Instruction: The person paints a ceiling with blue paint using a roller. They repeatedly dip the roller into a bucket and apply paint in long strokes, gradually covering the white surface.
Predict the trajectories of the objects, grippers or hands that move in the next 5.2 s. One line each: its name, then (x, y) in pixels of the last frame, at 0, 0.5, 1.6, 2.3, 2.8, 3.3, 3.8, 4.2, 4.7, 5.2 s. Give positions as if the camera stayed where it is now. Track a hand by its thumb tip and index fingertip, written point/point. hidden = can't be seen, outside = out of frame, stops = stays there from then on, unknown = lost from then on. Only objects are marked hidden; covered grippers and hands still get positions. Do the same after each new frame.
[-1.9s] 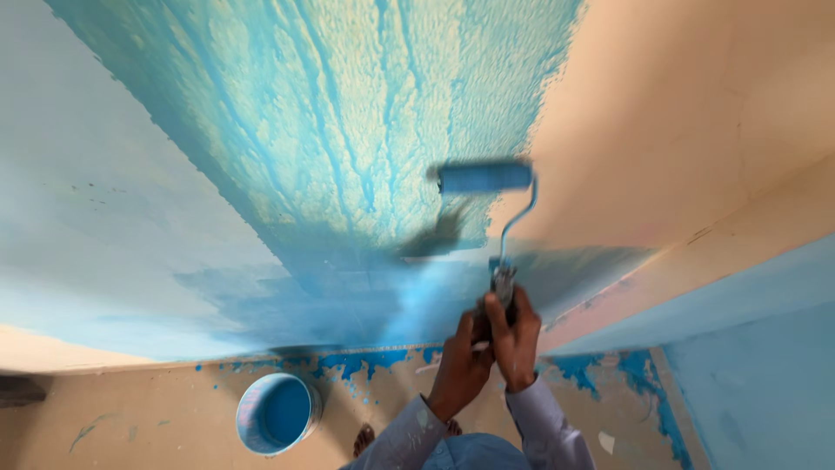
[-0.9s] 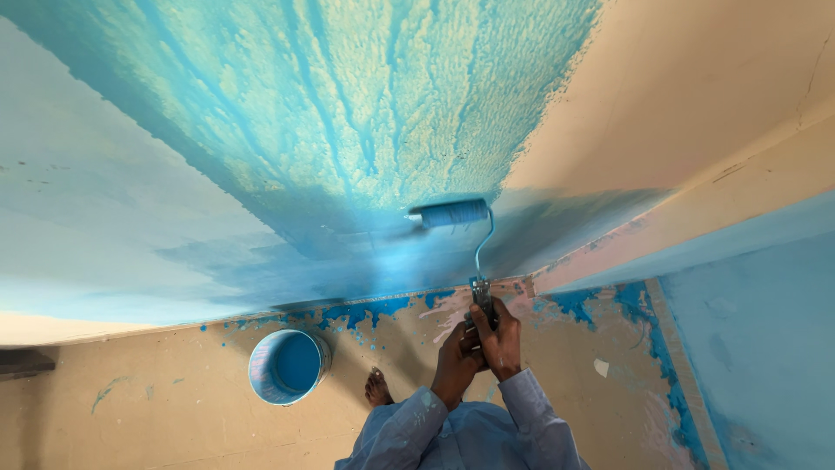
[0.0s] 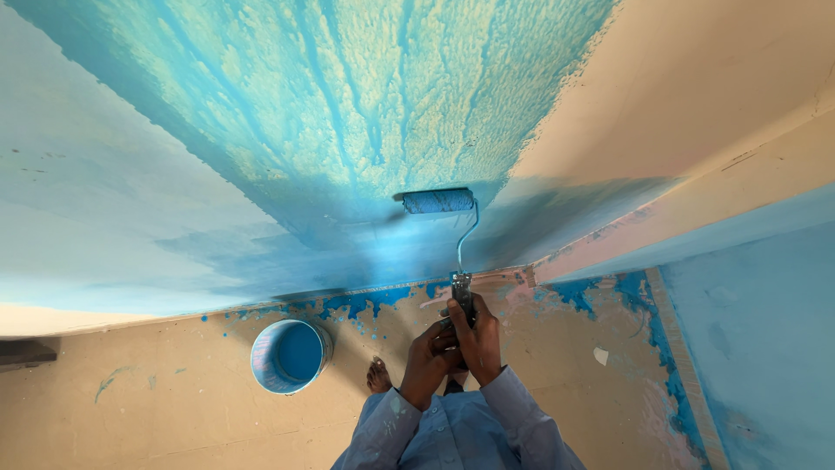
blue paint roller with black handle: (461, 247) (454, 251) (508, 246) (469, 283) (437, 272) (447, 269) (469, 250) (485, 209) (537, 26) (479, 161)
left hand: (463, 350)/(465, 321) (455, 352)/(465, 325) (526, 344)/(525, 324) (495, 351)/(496, 341) (460, 304)/(463, 303) (467, 329)/(469, 319) (486, 366)/(487, 345) (494, 354)/(495, 321) (495, 263)/(498, 191) (482, 351)/(468, 286)
right hand: (450, 298)/(450, 299) (443, 297)/(443, 301) (509, 294)/(505, 302) (465, 310)/(473, 324) (420, 271)/(418, 291) (441, 290)/(440, 300) (471, 311)/(467, 319) (483, 292)/(475, 295) (510, 168)/(491, 165) (480, 272)/(470, 271)

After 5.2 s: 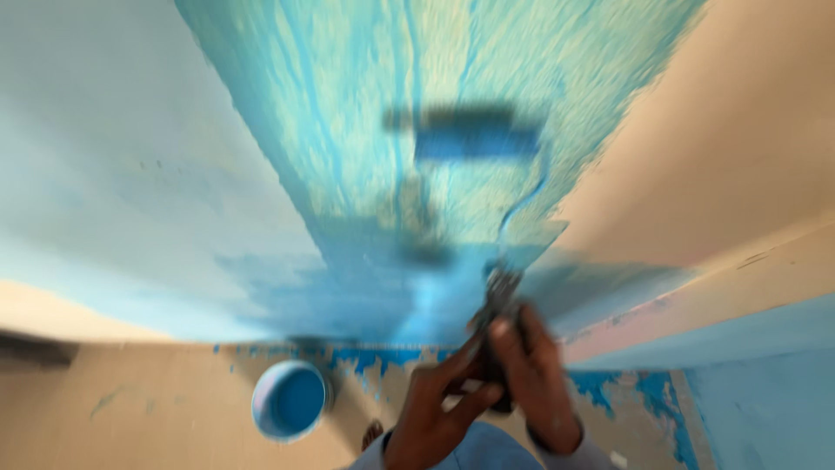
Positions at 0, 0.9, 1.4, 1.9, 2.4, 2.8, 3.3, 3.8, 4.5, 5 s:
blue paint roller with black handle: (505, 222) (408, 327) (416, 317) (433, 296) (440, 270) (443, 177) (437, 100) (387, 366) (371, 375) (380, 364)
left hand: (491, 393)/(484, 331) (422, 356)/(425, 355) (425, 394)/(428, 380) (431, 418)/(433, 403) (430, 399)/(422, 354) (428, 334)/(416, 280) (427, 265)/(410, 199) (396, 446)/(400, 427) (362, 441)/(351, 426) outside
right hand: (497, 314)/(488, 314) (392, 326)/(387, 342) (413, 346)/(405, 360) (433, 357)/(420, 365) (432, 341)/(422, 335) (430, 267)/(420, 257) (416, 184)/(404, 175) (379, 396)/(378, 412) (361, 357)/(354, 377) (369, 356)/(372, 366)

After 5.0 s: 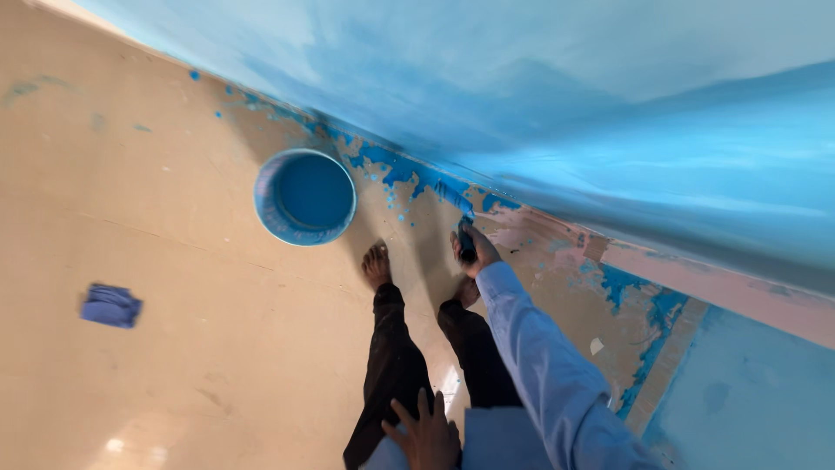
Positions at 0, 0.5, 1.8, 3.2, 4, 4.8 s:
blue paint roller with black handle: (465, 219) (456, 189) (623, 234) outside hidden (690, 321)
left hand: (458, 420)/(438, 377) (478, 419)/(450, 400) (432, 343)/(430, 312) outside unknown
right hand: (454, 205)/(448, 213) (444, 179)/(442, 187) (626, 295)/(576, 278) outside unknown

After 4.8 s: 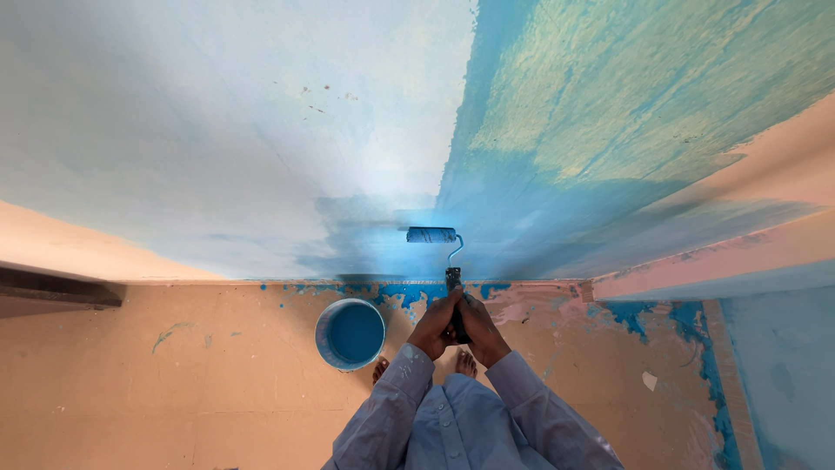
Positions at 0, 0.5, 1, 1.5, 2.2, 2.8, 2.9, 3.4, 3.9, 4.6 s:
blue paint roller with black handle: (450, 260) (446, 240) (441, 182) outside (473, 150) outside outside (431, 172) outside (439, 238)
left hand: (465, 273)/(465, 299) (457, 300)/(463, 302) (433, 265)/(434, 247) (462, 208)/(437, 140) (476, 277)/(452, 224) (510, 169)/(464, 45) (486, 190)/(446, 87) (432, 290)/(414, 241) (420, 186)/(386, 82) (447, 339)/(430, 297)
right hand: (445, 280)/(437, 295) (448, 293)/(439, 286) (433, 265)/(434, 235) (457, 131)/(460, 82) (466, 229)/(469, 205) (499, 73)/(498, 20) (480, 109)/(485, 53) (419, 248)/(430, 219) (420, 97)/(466, 22) (431, 293)/(448, 262)

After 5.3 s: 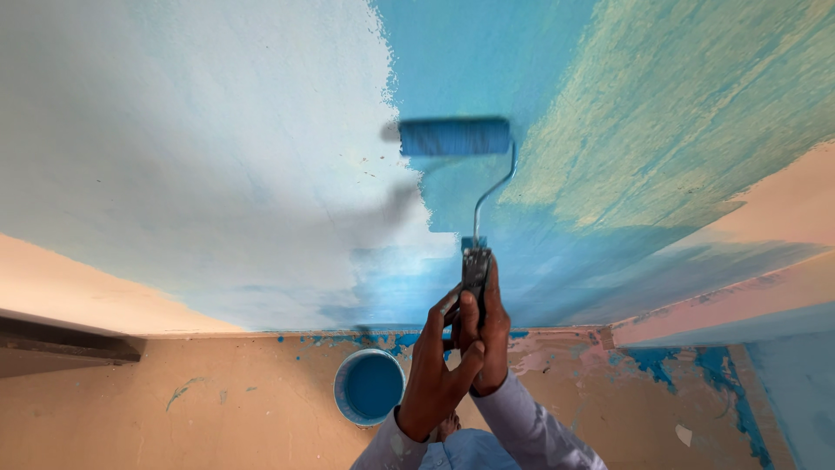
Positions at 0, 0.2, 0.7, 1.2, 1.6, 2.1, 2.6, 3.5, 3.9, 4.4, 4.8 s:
blue paint roller with black handle: (478, 209) (466, 261) (448, 303) (437, 261) (432, 298) (421, 273) (415, 256) (405, 104) (406, 229) (403, 8) (399, 159)
left hand: (476, 345)/(458, 294) (473, 361)/(457, 318) (468, 361)/(450, 331) (437, 358)/(425, 318) (446, 366)/(434, 337) (431, 363)/(419, 321) (417, 352)/(408, 307) (387, 264)/(383, 213) (402, 319)/(398, 287) (385, 224)/(373, 156) (385, 281)/(382, 242)
right hand: (472, 287)/(494, 250) (459, 308)/(477, 272) (459, 321)/(450, 309) (432, 307)/(449, 275) (439, 318)/(438, 302) (406, 311)/(430, 281) (398, 304)/(425, 270) (404, 227)/(438, 185) (404, 295)/(416, 264) (398, 178)/(440, 139) (386, 249)/(418, 219)

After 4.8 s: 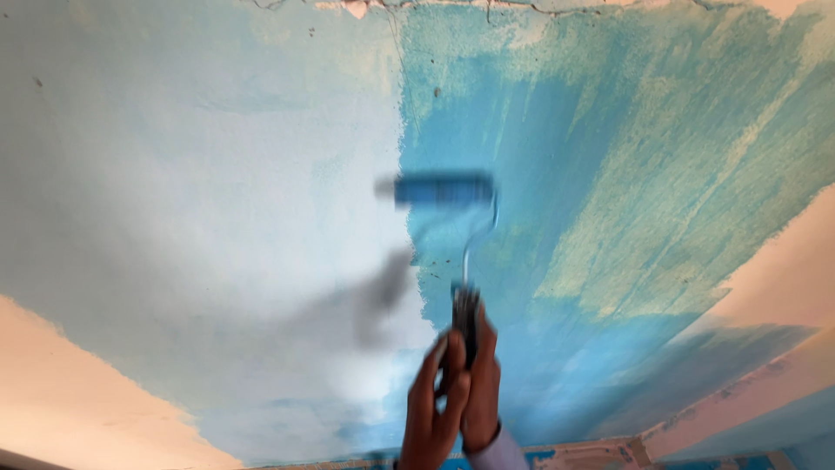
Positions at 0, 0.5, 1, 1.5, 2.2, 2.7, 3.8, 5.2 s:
blue paint roller with black handle: (467, 251) (464, 207) (446, 252) (438, 321) (430, 266) (421, 312) (392, 335) (353, 257)
left hand: (463, 371)/(450, 332) (459, 347)/(444, 299) (438, 366)/(428, 328) (437, 412)/(426, 376) (416, 380)/(418, 339) (414, 412)/(410, 376) (390, 412)/(383, 382) (333, 369)/(339, 334)
right hand: (458, 338)/(483, 308) (460, 304)/(485, 271) (437, 337)/(466, 308) (431, 387)/(455, 360) (422, 341)/(453, 313) (409, 380)/(439, 352) (380, 395)/(409, 364) (340, 338)/(380, 306)

